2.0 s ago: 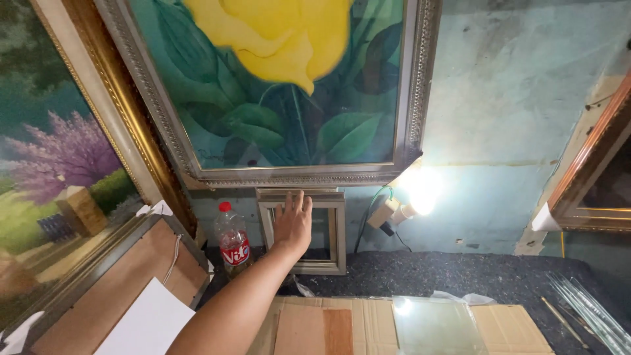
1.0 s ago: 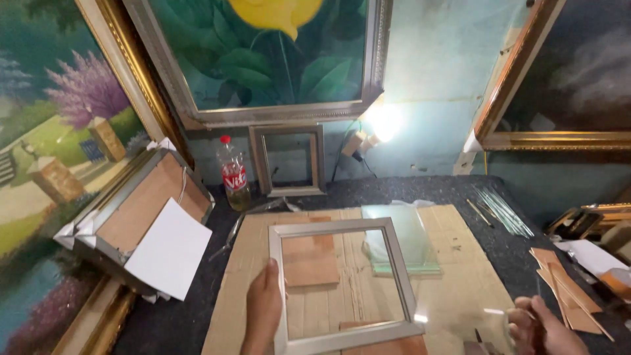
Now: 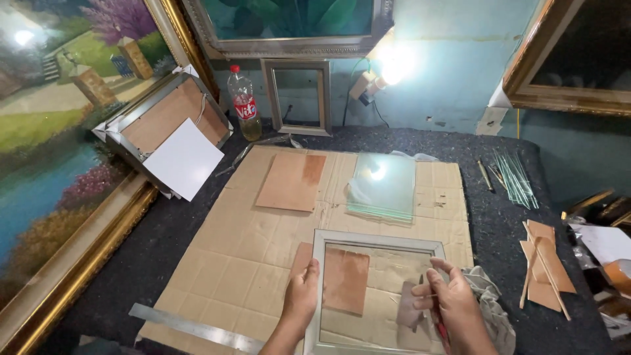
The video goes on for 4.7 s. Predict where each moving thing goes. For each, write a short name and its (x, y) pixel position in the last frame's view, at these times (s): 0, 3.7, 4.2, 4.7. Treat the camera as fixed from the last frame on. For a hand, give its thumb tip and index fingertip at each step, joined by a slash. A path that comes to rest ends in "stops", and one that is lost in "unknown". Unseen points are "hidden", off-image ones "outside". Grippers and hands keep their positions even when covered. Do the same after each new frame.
small silver picture frame with glass: (377, 298) (177, 246) (167, 247) (167, 247)
left hand: (312, 259)/(322, 286) (136, 291)/(133, 290) (165, 270)/(174, 285) (251, 229)/(250, 228)

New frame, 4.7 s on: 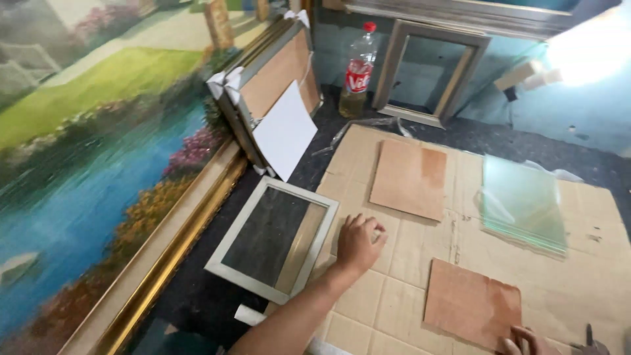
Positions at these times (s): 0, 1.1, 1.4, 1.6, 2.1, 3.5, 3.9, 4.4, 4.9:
light plywood board with dark corner patch: (408, 179) (463, 280) (466, 286) (461, 282) (461, 287) (454, 290) (435, 267) (430, 291) (449, 293)
darker reddish plywood board: (471, 305) (508, 312) (514, 312) (512, 310) (515, 316) (503, 339) (500, 305) (479, 310) (455, 352)
folded piece of sandpaper: hidden outside outside outside outside (511, 290) (519, 325) outside (594, 354)
left hand: (382, 233)/(381, 232) (440, 321)/(454, 322) (455, 346)/(464, 335) (475, 318)/(481, 289) (482, 313)/(480, 279) (448, 282)/(417, 253) (409, 238)/(401, 233) (391, 259)/(385, 255) (459, 287)/(447, 261)
right hand: (504, 336)/(512, 330) (518, 349)/(515, 327) (524, 352)/(522, 327) outside/(516, 328) outside (504, 305)/(508, 310) (515, 304)/(513, 319) (531, 334)/(516, 328) outside/(590, 340)

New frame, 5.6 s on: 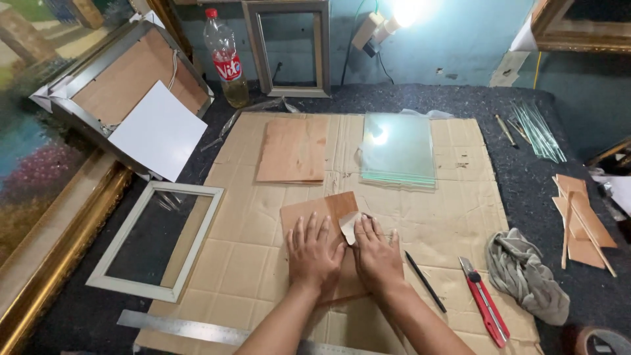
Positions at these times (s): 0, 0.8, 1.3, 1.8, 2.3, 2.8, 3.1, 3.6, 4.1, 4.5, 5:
folded piece of sandpaper: (351, 227) (362, 249) (357, 232) (353, 209) (354, 213) (362, 243) (370, 278) (364, 264) (392, 270) stops
red utility knife: (485, 303) (485, 303) (485, 303) (485, 303) (485, 303) (485, 303) (485, 303) (485, 303) (485, 303) (477, 290) (573, 278)
black pen: (425, 281) (425, 281) (425, 281) (425, 281) (425, 281) (425, 281) (425, 281) (425, 281) (430, 297) (463, 287) (511, 283)
right hand: (353, 243)/(356, 221) (361, 268)/(366, 240) (354, 245)/(357, 219) (349, 224)/(352, 201) (351, 230)/(353, 206) (359, 266)/(360, 238) (363, 301)/(370, 270) (357, 286)/(364, 256) (426, 297)/(431, 299) (467, 301)/(478, 297) (555, 262)/(566, 271)

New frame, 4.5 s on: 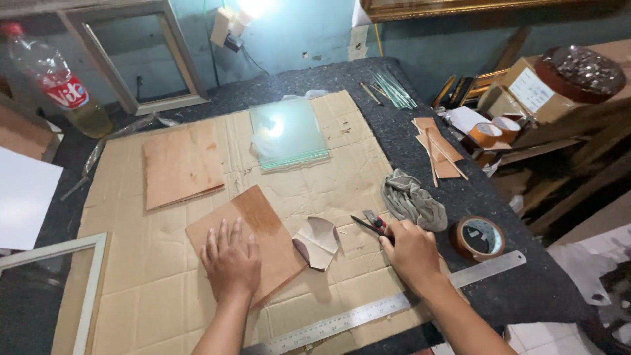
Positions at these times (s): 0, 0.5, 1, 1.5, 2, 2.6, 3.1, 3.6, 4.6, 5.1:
folded piece of sandpaper: (317, 243) (317, 243) (317, 243) (321, 222) (274, 206) (297, 237) (288, 237) (309, 218) (266, 196) (264, 192)
red utility knife: (383, 227) (444, 189) stops
black pen: (372, 229) (403, 211) (437, 193) stops
right hand: (382, 240)/(389, 234) (432, 183)/(440, 187) (334, 221)/(340, 212) (315, 240)/(315, 218) (267, 226)/(263, 209) (293, 263)/(285, 244) (289, 261)/(274, 244) (305, 233)/(305, 227) (256, 217)/(258, 194) (252, 212)/(257, 191)

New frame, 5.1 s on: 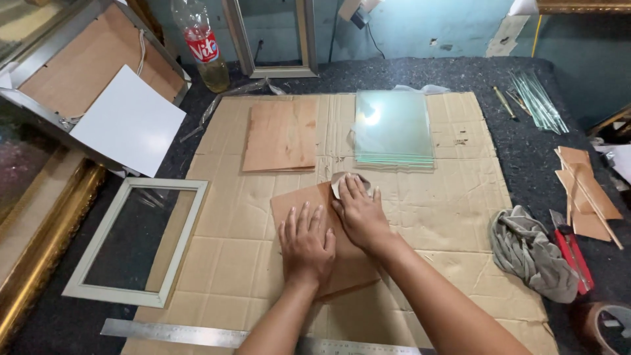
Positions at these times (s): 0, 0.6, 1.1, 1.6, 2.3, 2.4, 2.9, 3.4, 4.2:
folded piece of sandpaper: (348, 185) (354, 206) (354, 207) (362, 231) (358, 209) (360, 212) (357, 206) (351, 194) (352, 210)
right hand: (332, 204)/(341, 183) (345, 229)/(348, 205) (345, 229)/(349, 205) (356, 254)/(355, 226) (341, 229)/(351, 203) (345, 235)/(353, 208) (345, 229)/(350, 203) (337, 214)/(345, 191) (344, 220)/(347, 198)

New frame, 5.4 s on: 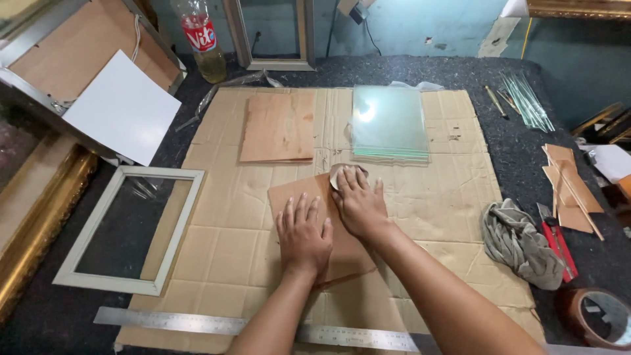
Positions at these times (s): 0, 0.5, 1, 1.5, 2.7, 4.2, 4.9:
folded piece of sandpaper: (345, 176) (344, 174) (345, 177) (357, 213) (371, 253) (348, 187) (353, 200)
right hand: (333, 194)/(339, 174) (330, 189)/(337, 171) (333, 194)/(339, 176) (345, 232)/(350, 207) (359, 279)/(363, 245) (335, 205)/(342, 184) (343, 223)/(347, 200)

